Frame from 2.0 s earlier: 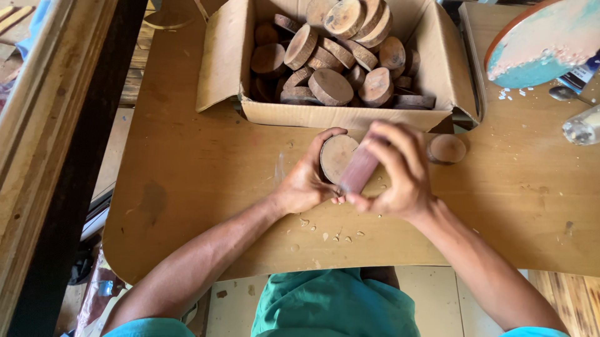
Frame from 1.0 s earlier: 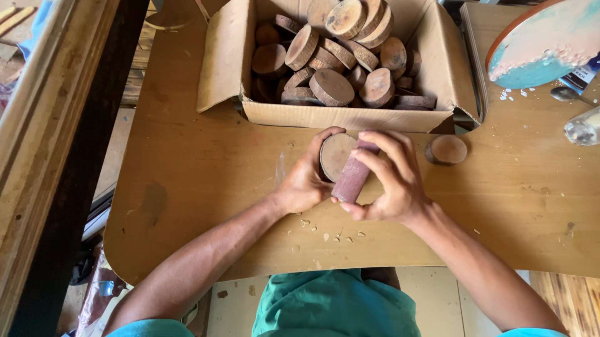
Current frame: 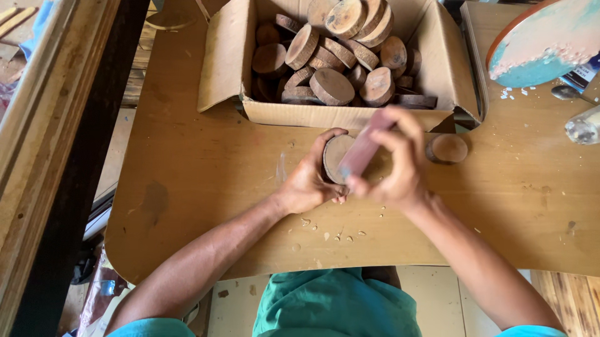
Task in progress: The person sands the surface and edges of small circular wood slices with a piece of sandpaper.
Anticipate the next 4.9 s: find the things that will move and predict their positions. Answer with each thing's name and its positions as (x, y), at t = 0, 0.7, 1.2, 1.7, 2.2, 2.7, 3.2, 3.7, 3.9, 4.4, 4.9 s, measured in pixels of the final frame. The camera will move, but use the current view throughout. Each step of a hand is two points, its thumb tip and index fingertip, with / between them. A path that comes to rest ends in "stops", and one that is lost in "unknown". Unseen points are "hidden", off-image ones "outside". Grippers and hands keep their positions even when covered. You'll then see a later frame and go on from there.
maroon sandpaper block: (365, 146) (358, 151) (353, 156) (368, 158) (360, 156) (354, 166) (353, 167) (360, 159) (368, 147) (357, 158) (353, 163)
right hand: (347, 182)/(375, 135) (343, 185)/(369, 139) (334, 194)/(359, 145) (340, 185)/(370, 130) (342, 189)/(358, 136) (332, 202)/(353, 162) (339, 195)/(354, 160) (344, 185)/(363, 151) (351, 172)/(371, 142) (340, 185)/(360, 151) (333, 191)/(355, 155)

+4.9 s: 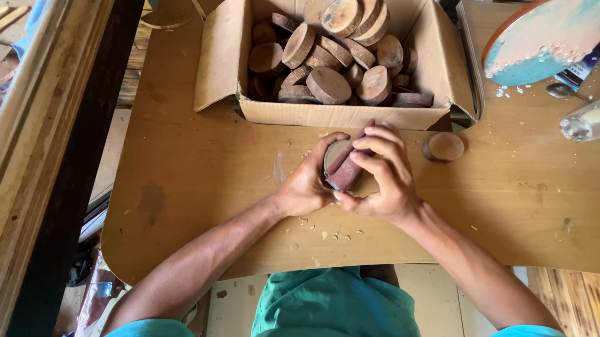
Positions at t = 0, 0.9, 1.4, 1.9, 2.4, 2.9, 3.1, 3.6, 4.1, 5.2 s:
round wood slice: (342, 163) (342, 161) (338, 155) (339, 156) (337, 138) (402, 137) (425, 136) (446, 132) (441, 130) (454, 122)
maroon sandpaper block: (351, 162) (355, 153) (377, 180) (363, 189) (361, 174) (327, 190) (316, 196) (314, 201) (318, 198) (331, 197)
left hand: (342, 194)/(346, 135) (345, 196)/(348, 131) (347, 190)/(341, 123) (348, 193)/(343, 129) (354, 175)/(337, 104) (395, 175)/(407, 105) (412, 168)/(434, 107) (433, 162)/(457, 107) (438, 159)/(436, 109) (439, 144)/(434, 103)
right hand: (331, 190)/(353, 155) (337, 188)/(358, 150) (363, 207)/(360, 154) (348, 218)/(335, 163) (344, 175)/(359, 164) (322, 187)/(338, 163) (303, 207)/(310, 178) (297, 205)/(310, 182) (302, 199)/(321, 185) (318, 201)/(334, 188)

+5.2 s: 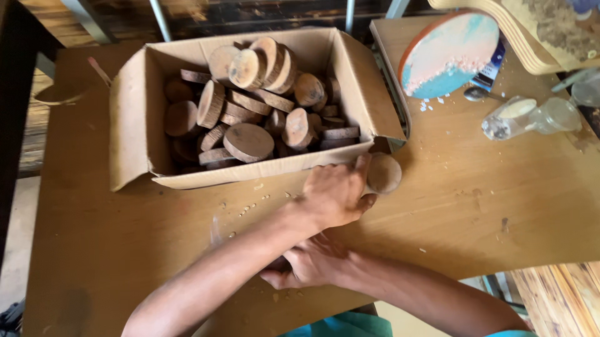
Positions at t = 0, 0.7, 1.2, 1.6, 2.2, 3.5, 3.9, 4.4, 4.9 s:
round wood slice: (382, 173) (389, 185) stops
round wood slice: (248, 142) (268, 149) (267, 144) (279, 192) (286, 224) (283, 222) (284, 224) (291, 226) (291, 226)
maroon sandpaper block: (279, 263) (285, 254) (286, 254) (318, 256) (293, 237) (287, 246) (293, 228) (303, 211) (301, 207)
left hand: (373, 196)/(363, 153) (286, 174)/(271, 121) (279, 171)/(276, 117) (257, 178)/(291, 169) (279, 193)/(308, 212) (282, 195)/(296, 212) (285, 197)/(301, 212) (280, 200)/(300, 217) (285, 200)/(305, 218)
right hand: (266, 272)/(282, 252) (268, 276)/(275, 243) (268, 276)/(275, 242) (318, 295)/(305, 249) (275, 275)/(274, 232) (272, 276)/(279, 240) (279, 259)/(280, 219) (287, 231)/(296, 193) (286, 229)/(294, 192)

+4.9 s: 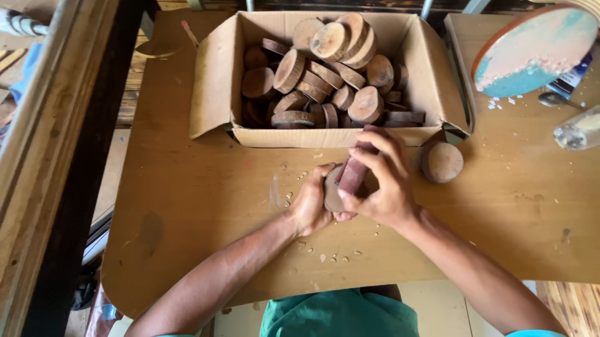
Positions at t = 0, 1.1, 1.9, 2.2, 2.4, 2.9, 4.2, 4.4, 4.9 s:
maroon sandpaper block: (356, 167) (359, 176) (340, 204) (353, 171) (334, 200) (331, 201) (354, 175) (342, 184) (345, 177)
left hand: (335, 163)/(354, 183) (333, 169)/(348, 181) (331, 162)/(340, 176) (329, 163)/(342, 178) (331, 161)/(340, 177) (333, 164)/(346, 174) (319, 151)/(351, 157) (324, 159)/(343, 158) (329, 159)/(348, 158)
right hand: (338, 188)/(351, 151) (335, 202)/(353, 165) (323, 231)/(329, 198) (334, 192)/(350, 153) (319, 222)/(325, 190) (317, 228)/(318, 197) (335, 215)/(364, 164) (325, 220)/(343, 177) (325, 208)/(349, 166)

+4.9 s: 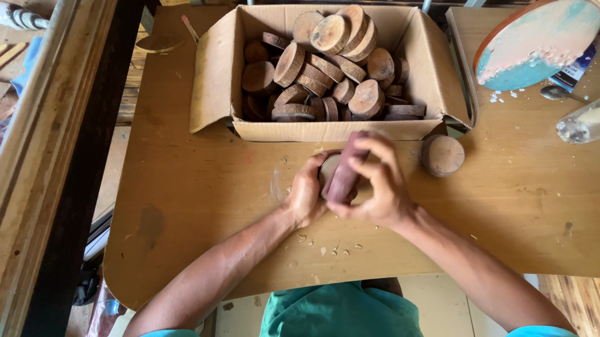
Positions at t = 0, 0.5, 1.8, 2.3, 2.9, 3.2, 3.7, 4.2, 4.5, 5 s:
round wood slice: (335, 177) (335, 177) (336, 178) (334, 177) (327, 176) (334, 177) (327, 173) (321, 173) (333, 176) (330, 173)
maroon sandpaper block: (346, 169) (355, 147) (359, 146) (353, 161) (334, 187) (354, 149) (332, 187) (328, 192) (345, 162) (340, 178)
right hand: (326, 201)/(349, 158) (334, 175)/(362, 135) (338, 171)/(368, 135) (332, 193)/(357, 150) (318, 221)/(333, 178) (332, 177)/(359, 138) (318, 221)/(334, 174) (313, 230)/(326, 183) (327, 195)/(350, 147) (321, 215)/(338, 165)

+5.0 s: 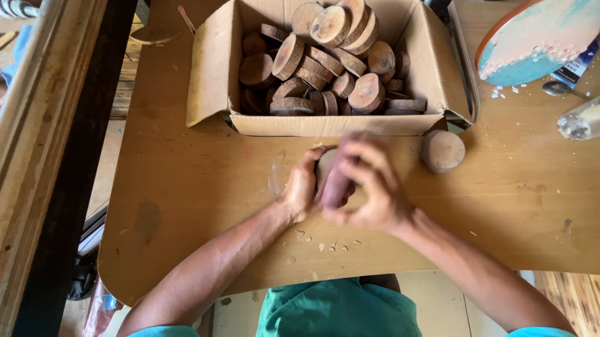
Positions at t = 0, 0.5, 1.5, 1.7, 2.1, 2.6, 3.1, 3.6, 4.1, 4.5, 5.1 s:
maroon sandpaper block: (340, 175) (333, 185) (326, 192) (350, 152) (346, 160) (351, 150) (357, 154) (358, 157) (348, 177) (360, 162) (333, 196)
left hand: (329, 149)/(347, 157) (327, 148)/(343, 154) (329, 147)/(346, 150) (327, 149)/(348, 149) (328, 149)/(347, 150) (328, 148)/(347, 150) (327, 149)/(345, 150) (326, 148)/(344, 148) (323, 148)/(343, 148) (322, 148)/(345, 147) (325, 144)/(345, 142)
right hand: (321, 213)/(338, 162) (317, 224)/(334, 172) (314, 233)/(324, 184) (328, 186)/(356, 138) (329, 201)/(350, 145) (331, 184)/(357, 135) (334, 190)/(362, 141) (337, 192)/(365, 144) (330, 216)/(350, 162) (339, 199)/(365, 149) (319, 238)/(332, 186)

